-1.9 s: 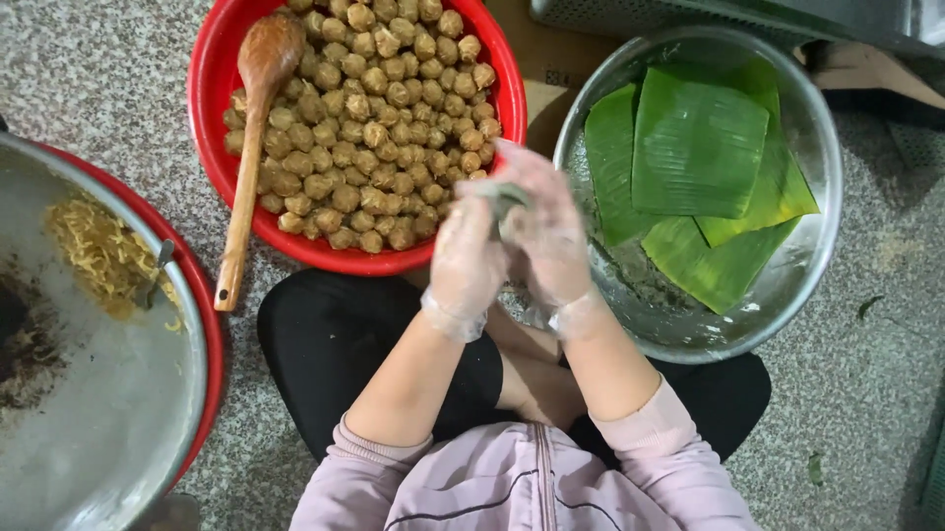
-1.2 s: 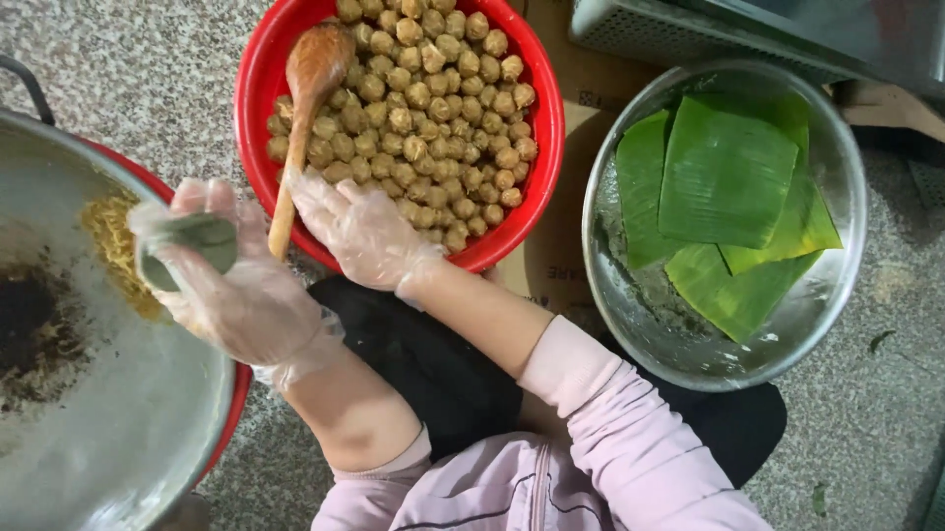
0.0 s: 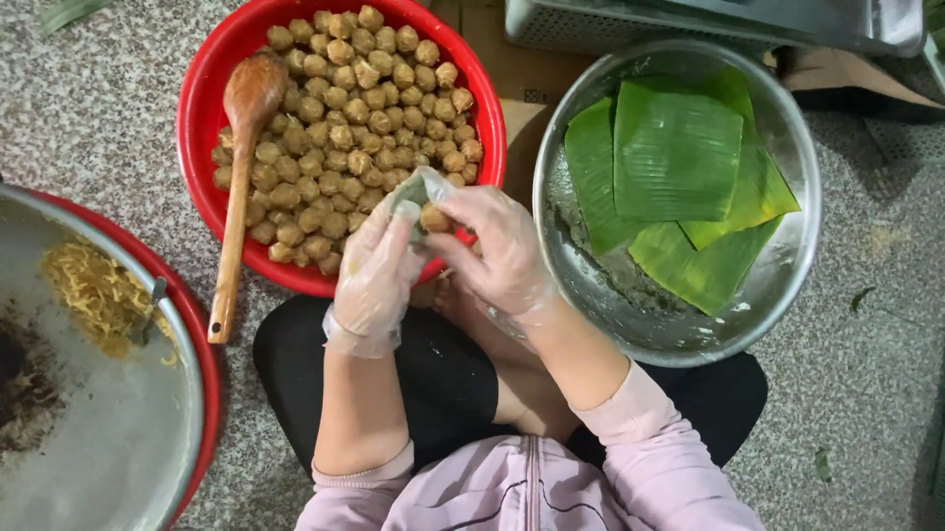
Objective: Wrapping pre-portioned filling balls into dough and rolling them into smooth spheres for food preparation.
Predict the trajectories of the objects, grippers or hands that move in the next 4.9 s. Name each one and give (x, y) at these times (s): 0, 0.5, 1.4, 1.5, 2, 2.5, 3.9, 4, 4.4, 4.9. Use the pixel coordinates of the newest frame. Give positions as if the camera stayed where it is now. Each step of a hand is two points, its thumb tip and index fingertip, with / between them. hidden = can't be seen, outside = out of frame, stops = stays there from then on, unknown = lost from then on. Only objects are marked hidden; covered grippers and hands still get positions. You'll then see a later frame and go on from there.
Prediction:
green dough piece: (415, 199) (475, 236) (492, 248) (490, 248) (521, 253) (511, 252) (539, 280) (539, 280) (533, 271) (529, 280)
tan filling ball: (434, 217) (481, 245) hidden hidden hidden hidden hidden hidden hidden hidden
left hand: (410, 217)/(417, 187) (477, 258)/(467, 207) (506, 266)/(507, 243) (505, 259)/(508, 235) (511, 275)/(514, 233) (509, 263)/(509, 220) (541, 276)/(551, 268) (544, 279)/(552, 268) (540, 272)/(550, 249) (534, 252)/(542, 217)
right hand: (422, 241)/(432, 200) (487, 260)/(474, 208) (513, 277)/(509, 242) (510, 281)/(517, 238) (523, 270)/(535, 229) (519, 278)/(540, 249) (537, 290)/(545, 272) (540, 293)/(547, 277) (560, 283)/(577, 272) (545, 232)/(576, 199)

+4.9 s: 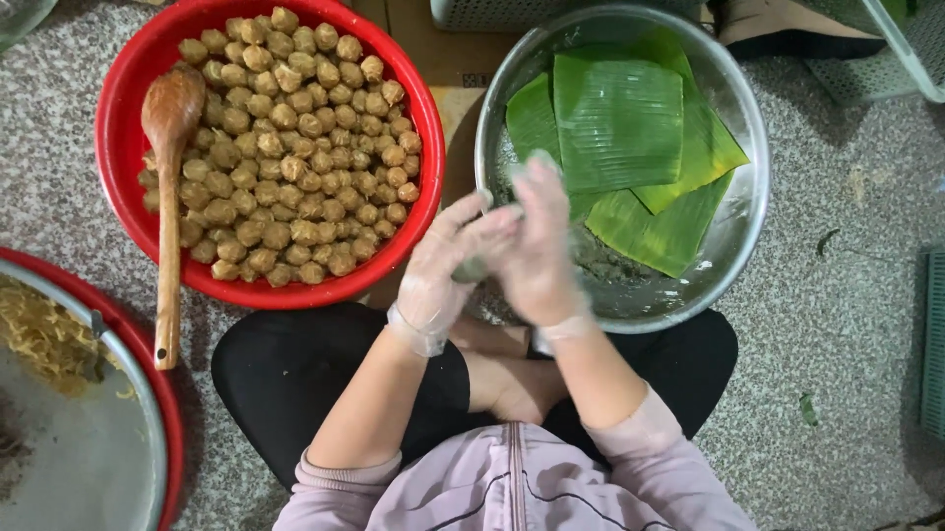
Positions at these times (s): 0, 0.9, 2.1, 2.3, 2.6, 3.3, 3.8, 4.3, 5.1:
left hand: (472, 238)/(480, 203) (459, 216)/(465, 208) (374, 192)/(416, 177) (386, 200)/(420, 188) (390, 208)/(420, 193) (486, 229)/(487, 230) (539, 251)/(538, 223) (509, 227)/(521, 205) (514, 233)/(508, 195)
right hand: (482, 217)/(505, 180) (393, 279)/(382, 211) (595, 202)/(584, 186) (563, 272)/(529, 226) (530, 228)/(514, 193) (533, 245)/(540, 225) (519, 298)/(537, 277) (542, 277)/(557, 202) (441, 316)/(470, 189)

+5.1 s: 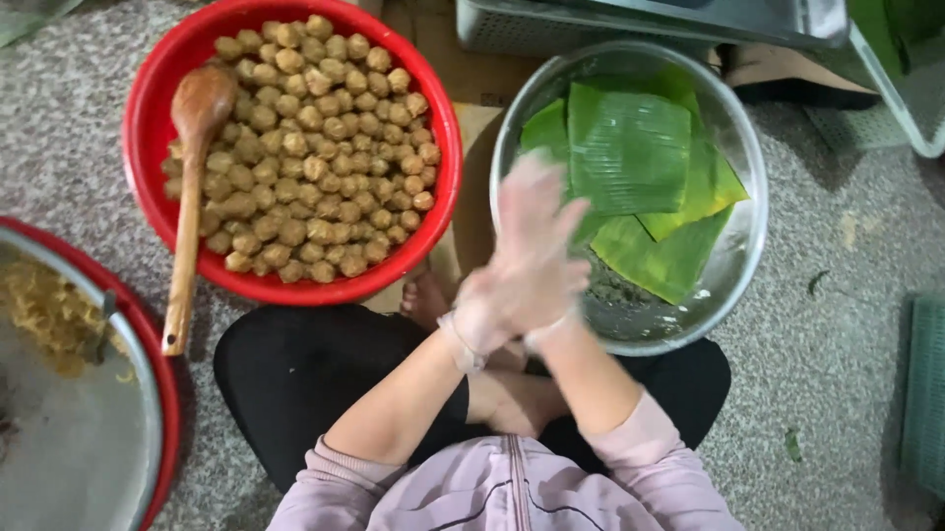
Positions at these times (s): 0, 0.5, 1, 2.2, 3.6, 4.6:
green dough piece: hidden hidden (401, 203) (339, 196) (446, 221) (473, 231)
left hand: (528, 240)/(524, 204) (504, 234)/(512, 206) (397, 203)/(398, 171) (332, 193)/(344, 184) (441, 254)/(433, 195) (480, 252)/(471, 189)
right hand: (452, 314)/(491, 194) (497, 249)/(525, 199) (424, 211)/(404, 173) (428, 170)/(418, 157) (449, 247)/(435, 188) (477, 243)/(480, 208)

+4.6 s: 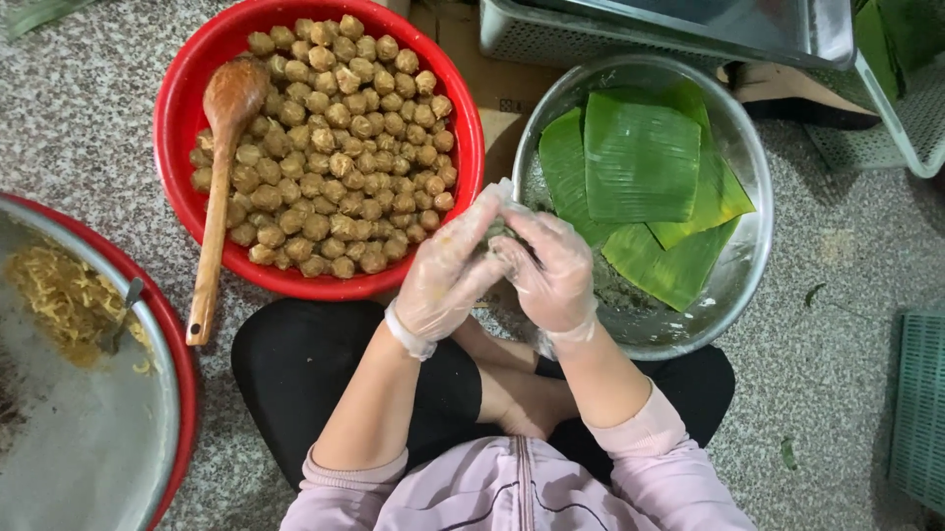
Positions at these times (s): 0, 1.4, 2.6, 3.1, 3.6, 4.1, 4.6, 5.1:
green dough piece: (499, 236) (479, 244) hidden hidden hidden hidden (550, 203) (522, 261)
left hand: (507, 258)/(502, 195) (479, 237)/(497, 209) (497, 234)/(503, 183) (449, 217)/(497, 197) (446, 225)/(469, 203) (428, 212)/(486, 212) (424, 203)/(468, 193) (490, 224)/(525, 225)
right hand: (499, 248)/(505, 213) (555, 247)/(568, 223) (457, 223)/(480, 159) (393, 354)/(389, 247) (434, 273)/(444, 186) (482, 246)/(479, 262) (609, 174)/(551, 161) (569, 229)/(539, 230)

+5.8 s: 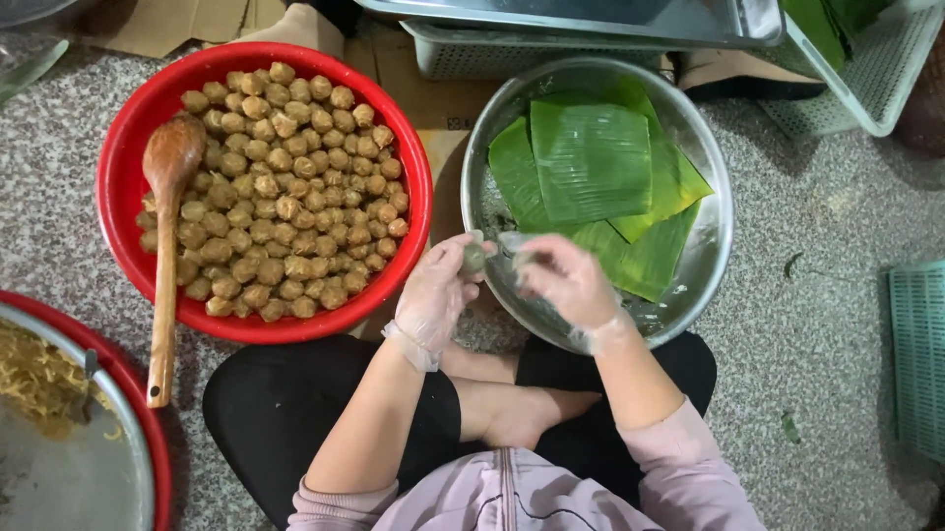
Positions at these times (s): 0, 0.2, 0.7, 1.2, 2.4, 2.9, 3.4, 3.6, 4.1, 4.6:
green dough piece: (474, 258) (508, 269) (501, 272) (487, 268) (489, 267) (483, 264) hidden hidden hidden hidden
left hand: (456, 244)/(471, 237) (478, 256)/(478, 234) (492, 279)/(486, 234) (483, 273)/(486, 241) (498, 285)/(493, 243) (489, 272)/(486, 231) (482, 257)/(492, 236) (416, 226)/(451, 235) (396, 225)/(462, 215) (395, 226)/(439, 217)
right hand: (520, 271)/(517, 251) (503, 281)/(499, 259) (503, 281)/(499, 261) (512, 274)/(505, 260) (516, 253)/(518, 246) (529, 267)/(519, 277) (433, 276)/(425, 210) (403, 328)/(398, 267) (530, 161)/(491, 180) (625, 46)/(606, 61)

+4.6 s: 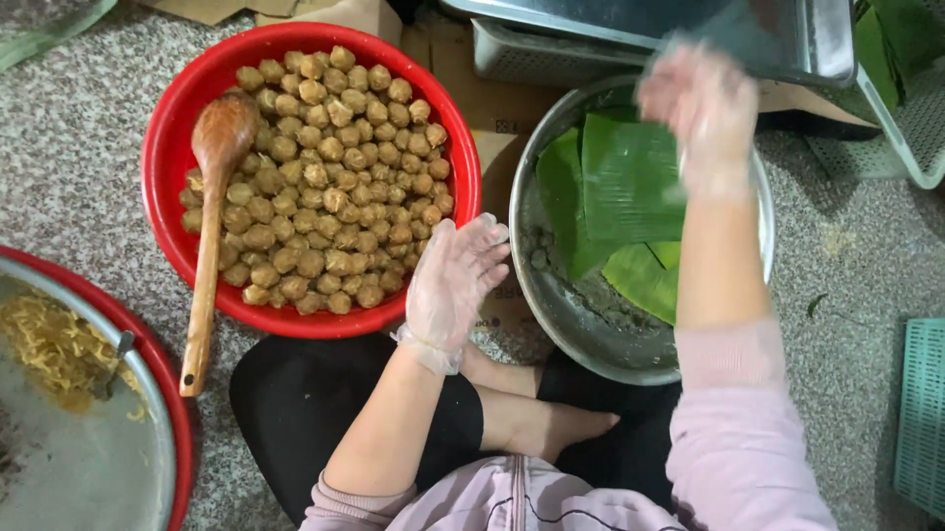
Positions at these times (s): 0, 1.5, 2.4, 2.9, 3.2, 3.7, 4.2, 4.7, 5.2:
green dough piece: hidden (547, 286) (526, 279) (509, 275) (497, 267) (321, 249) (169, 273) (339, 243) (454, 257)
tan filling ball: hidden hidden hidden hidden hidden hidden hidden (396, 243) (464, 260)
left hand: (440, 225)/(484, 219) (535, 264)/(534, 268) (462, 242)/(505, 216) (531, 269)/(534, 250) (468, 250)/(503, 233) (317, 248)/(290, 207) (155, 267)/(131, 245) (333, 246)/(351, 220) (454, 271)/(452, 223)
right hand: (698, 59)/(673, 72) (554, 295)/(549, 273) (436, 377)/(470, 261) (502, 293)/(545, 218) (492, 265)/(506, 214) (404, 205)/(354, 200) (266, 233)/(270, 224) (384, 263)/(383, 214) (455, 270)/(465, 207)

